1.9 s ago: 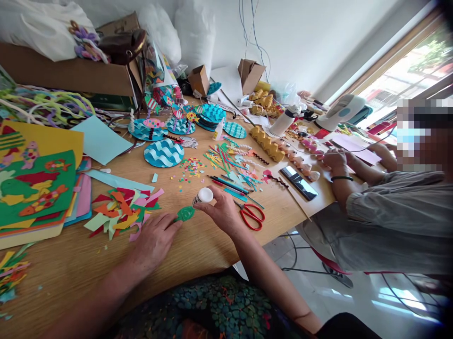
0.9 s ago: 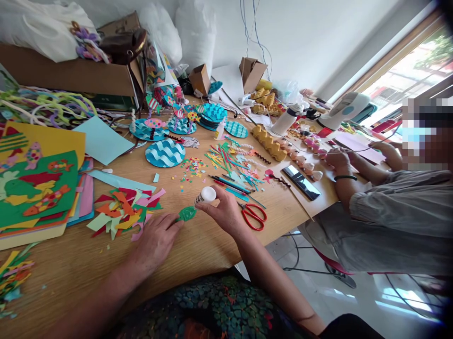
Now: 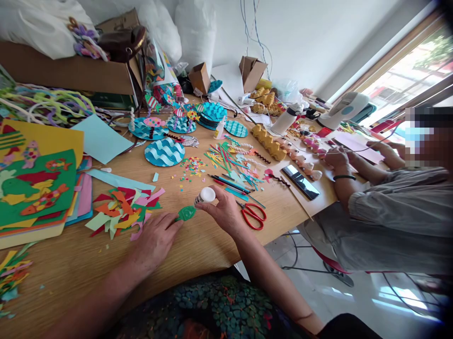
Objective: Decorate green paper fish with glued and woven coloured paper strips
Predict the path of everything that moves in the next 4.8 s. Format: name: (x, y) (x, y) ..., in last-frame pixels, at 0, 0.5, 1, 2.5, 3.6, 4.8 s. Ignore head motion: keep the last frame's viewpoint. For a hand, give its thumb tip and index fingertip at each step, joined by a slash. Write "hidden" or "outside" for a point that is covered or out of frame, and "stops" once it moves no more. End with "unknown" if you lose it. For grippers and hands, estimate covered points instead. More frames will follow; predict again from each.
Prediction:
small white glue bottle: (205, 197) (204, 196) (192, 199) (188, 199) (202, 201) (195, 203)
right hand: (196, 203)/(202, 201) (193, 202)/(200, 201) (181, 205)/(190, 203) (179, 207)/(188, 204) (192, 209)/(200, 207) (187, 211)/(195, 207)

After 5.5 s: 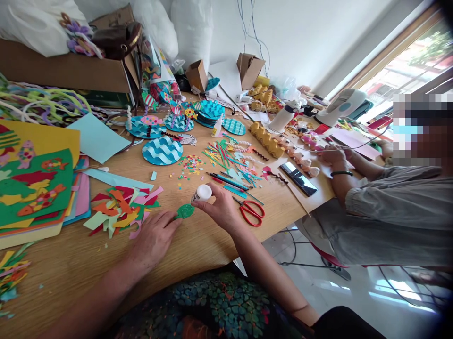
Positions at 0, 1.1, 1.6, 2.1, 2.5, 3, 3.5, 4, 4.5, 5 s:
small white glue bottle: (202, 194) (194, 192) (185, 197) (184, 196) (191, 200) (202, 193) (200, 192) (202, 195) (199, 197) (190, 199)
right hand: (191, 202)/(200, 199) (183, 200)/(190, 196) (177, 204)/(186, 200) (176, 205)/(185, 201) (182, 209)/(191, 205) (192, 200)/(201, 198) (190, 199)/(198, 196) (192, 205)/(200, 201) (188, 207)/(197, 202) (181, 207)/(190, 202)

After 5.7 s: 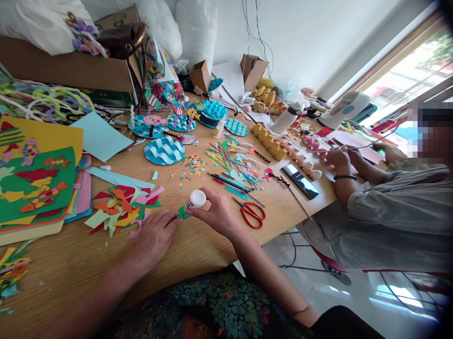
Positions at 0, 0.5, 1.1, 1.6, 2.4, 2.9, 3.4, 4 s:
small white glue bottle: (195, 200) (218, 183) (201, 173) (200, 125) (203, 129) stops
left hand: (174, 226)/(183, 222) (171, 226)/(181, 219) (211, 177)/(207, 170) (203, 130)/(201, 123) (204, 130)/(202, 127) (197, 141)/(198, 143) (198, 163)/(197, 164) (180, 182)/(177, 181)
right hand: (186, 208)/(194, 204) (225, 179)/(222, 180) (218, 171)/(208, 172) (195, 191)/(190, 190) (192, 194)/(187, 193) (218, 184)/(213, 184) (233, 164)/(229, 165) (229, 163)/(228, 163)

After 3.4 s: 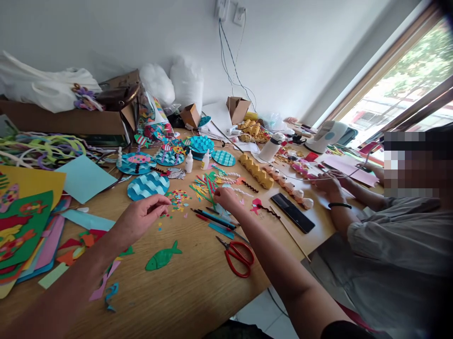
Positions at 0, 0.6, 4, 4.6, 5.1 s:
red paper strip: hidden hidden (204, 167) (169, 228) (169, 256)
left hand: (168, 207)/(171, 206) (145, 231)/(148, 226) unknown
right hand: (217, 197)/(215, 199) (214, 196)/(214, 196) (204, 173)/(203, 172) (174, 235)/(173, 235) (164, 253)/(167, 250)

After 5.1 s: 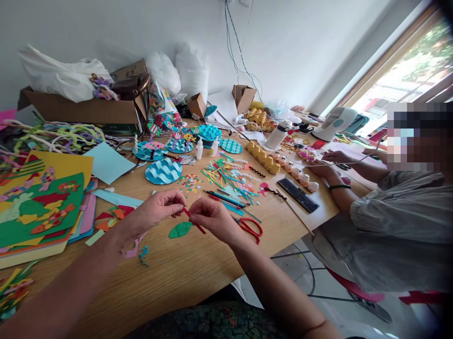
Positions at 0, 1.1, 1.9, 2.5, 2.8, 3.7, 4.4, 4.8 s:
red paper strip: (193, 219) (190, 230) (185, 239) stops
left hand: (187, 207)/(185, 206) (186, 209)/(180, 216) (179, 222)/(175, 229) stops
right hand: (189, 217)/(191, 215) (193, 228)/(185, 226) (187, 242)/(184, 245) (185, 244)/(181, 248) stops

